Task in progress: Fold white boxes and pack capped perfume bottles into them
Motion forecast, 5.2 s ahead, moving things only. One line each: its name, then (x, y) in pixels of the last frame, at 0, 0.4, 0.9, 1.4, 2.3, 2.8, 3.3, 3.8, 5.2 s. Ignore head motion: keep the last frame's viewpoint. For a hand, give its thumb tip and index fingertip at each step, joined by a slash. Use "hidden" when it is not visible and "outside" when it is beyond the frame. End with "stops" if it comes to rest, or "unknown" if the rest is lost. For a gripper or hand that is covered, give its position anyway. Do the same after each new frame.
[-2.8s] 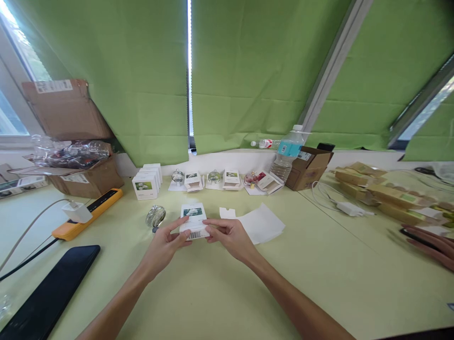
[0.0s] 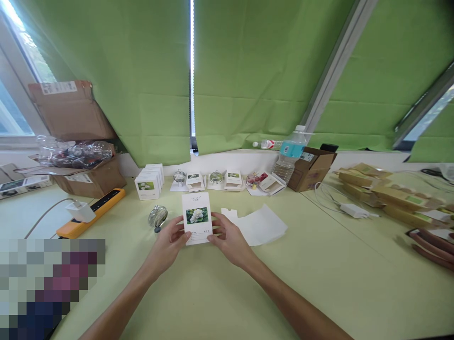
white carton with flower picture: (197, 218) (197, 223) (199, 225) (198, 225) (195, 218) (195, 212) (194, 209) (197, 206) (197, 206)
plain white cardboard insert: (260, 226) (260, 226) (260, 226) (260, 226) (260, 226) (260, 226) (260, 226) (260, 226) (247, 230)
left hand: (193, 232)/(192, 218) (192, 231)/(193, 218) (191, 230)/(192, 221) (189, 230)/(191, 220) (195, 233)/(191, 213) (196, 230)/(189, 211) (196, 229)/(188, 207) (192, 226)/(185, 212) (196, 237)/(195, 241)
right hand: (210, 237)/(210, 215) (212, 234)/(207, 217) (212, 232)/(210, 213) (211, 230)/(211, 210) (210, 224)/(213, 204) (208, 224)/(208, 204) (205, 230)/(205, 205) (211, 226)/(213, 204) (262, 219)/(263, 220)

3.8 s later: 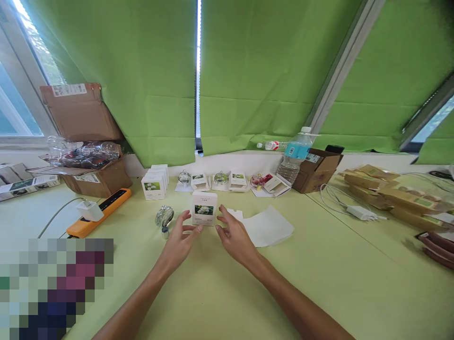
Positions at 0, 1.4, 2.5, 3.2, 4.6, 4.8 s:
plain white cardboard insert: (265, 227) (252, 231) (225, 243) (215, 246) (209, 249) (208, 249)
left hand: (199, 226)/(191, 212) (204, 237)/(202, 241) (203, 234)/(213, 237) (197, 231)/(201, 229) (192, 230)/(196, 230) (192, 230)/(197, 229)
right hand: (218, 226)/(219, 204) (267, 220)/(269, 221) (243, 223)/(235, 218) (236, 219)/(227, 226) (242, 218)/(224, 222) (242, 218)/(223, 228)

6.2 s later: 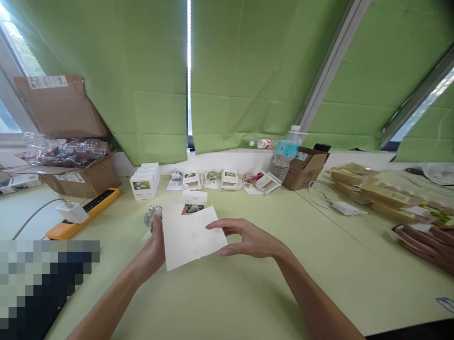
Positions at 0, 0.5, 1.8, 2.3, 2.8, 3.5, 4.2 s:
white carton with flower picture: (194, 201) (194, 201) (194, 201) (194, 201) (194, 201) (191, 211) (183, 215)
plain white cardboard insert: (192, 236) (201, 236) (199, 236) (204, 241) (223, 202) (212, 213) (205, 225)
left hand: (162, 214)/(185, 212) (187, 226)/(193, 213) (196, 233)/(201, 224) (196, 235)/(203, 226) (188, 225)/(179, 210) (195, 233)/(183, 207) (193, 230)/(190, 218)
right hand: (223, 256)/(208, 229) (222, 261)/(204, 225) (216, 267)/(204, 217) (216, 243)/(212, 240) (235, 200)/(221, 199) (223, 208)/(211, 206) (215, 216)/(205, 217)

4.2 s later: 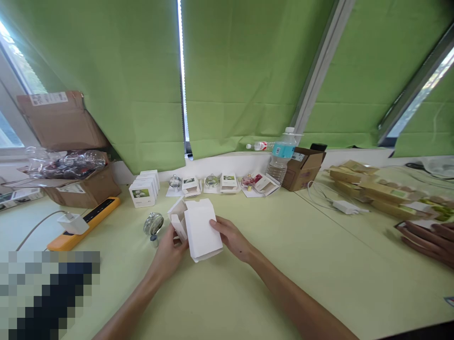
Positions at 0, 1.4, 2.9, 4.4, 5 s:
white carton with flower picture: (178, 223) (191, 221) (192, 219) (196, 240) (201, 239)
plain white cardboard insert: (204, 230) (196, 256) (199, 250) (213, 214) (218, 208)
left hand: (192, 237)/(189, 224) (189, 239)/(187, 222) (183, 233)/(176, 208) (186, 236)/(183, 217) (190, 242)/(188, 222)
right hand: (213, 222)/(203, 223) (211, 267)/(196, 247) (211, 264)/(203, 249) (218, 229)/(213, 213) (220, 223)/(217, 215)

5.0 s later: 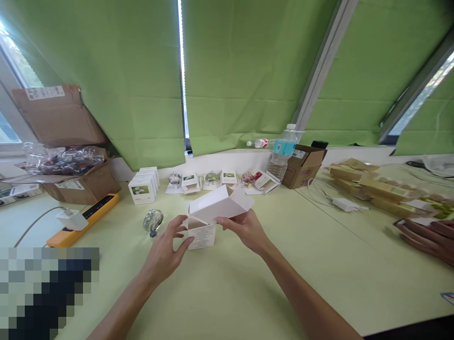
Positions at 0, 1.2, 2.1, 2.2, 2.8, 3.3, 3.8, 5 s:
plain white cardboard insert: (218, 205) (216, 207) (210, 208) (210, 208) (208, 208) (206, 212) (207, 213) (204, 222)
right hand: (220, 219)/(217, 211) (219, 221)/(217, 213) (220, 218)/(213, 212) (220, 218)/(212, 211) (218, 218)/(211, 208) (216, 222)/(213, 208) (219, 220)/(220, 195) (218, 223)/(211, 215)

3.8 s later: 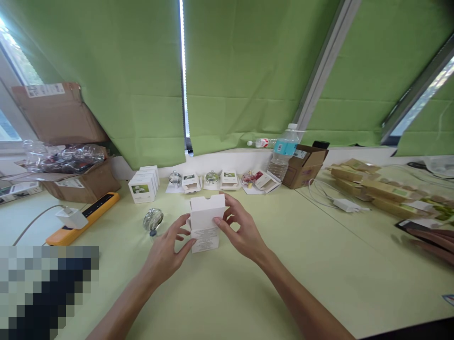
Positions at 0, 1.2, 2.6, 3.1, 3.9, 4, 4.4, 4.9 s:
plain white cardboard insert: (207, 212) (205, 222) (201, 223) (201, 220) (202, 221) stops
left hand: (192, 240)/(188, 215) (191, 239)/(190, 216) (186, 237)/(197, 228) (186, 235)/(194, 225) (189, 239)/(195, 223) (190, 241)/(195, 224) (193, 248)/(198, 226) (193, 248)/(198, 226)
right hand: (219, 220)/(221, 195) (218, 223)/(211, 214) (212, 231)/(205, 228) (217, 225)/(208, 218) (216, 224)/(212, 213) (216, 226)/(212, 211) (215, 230)/(211, 211) (214, 232)/(211, 210)

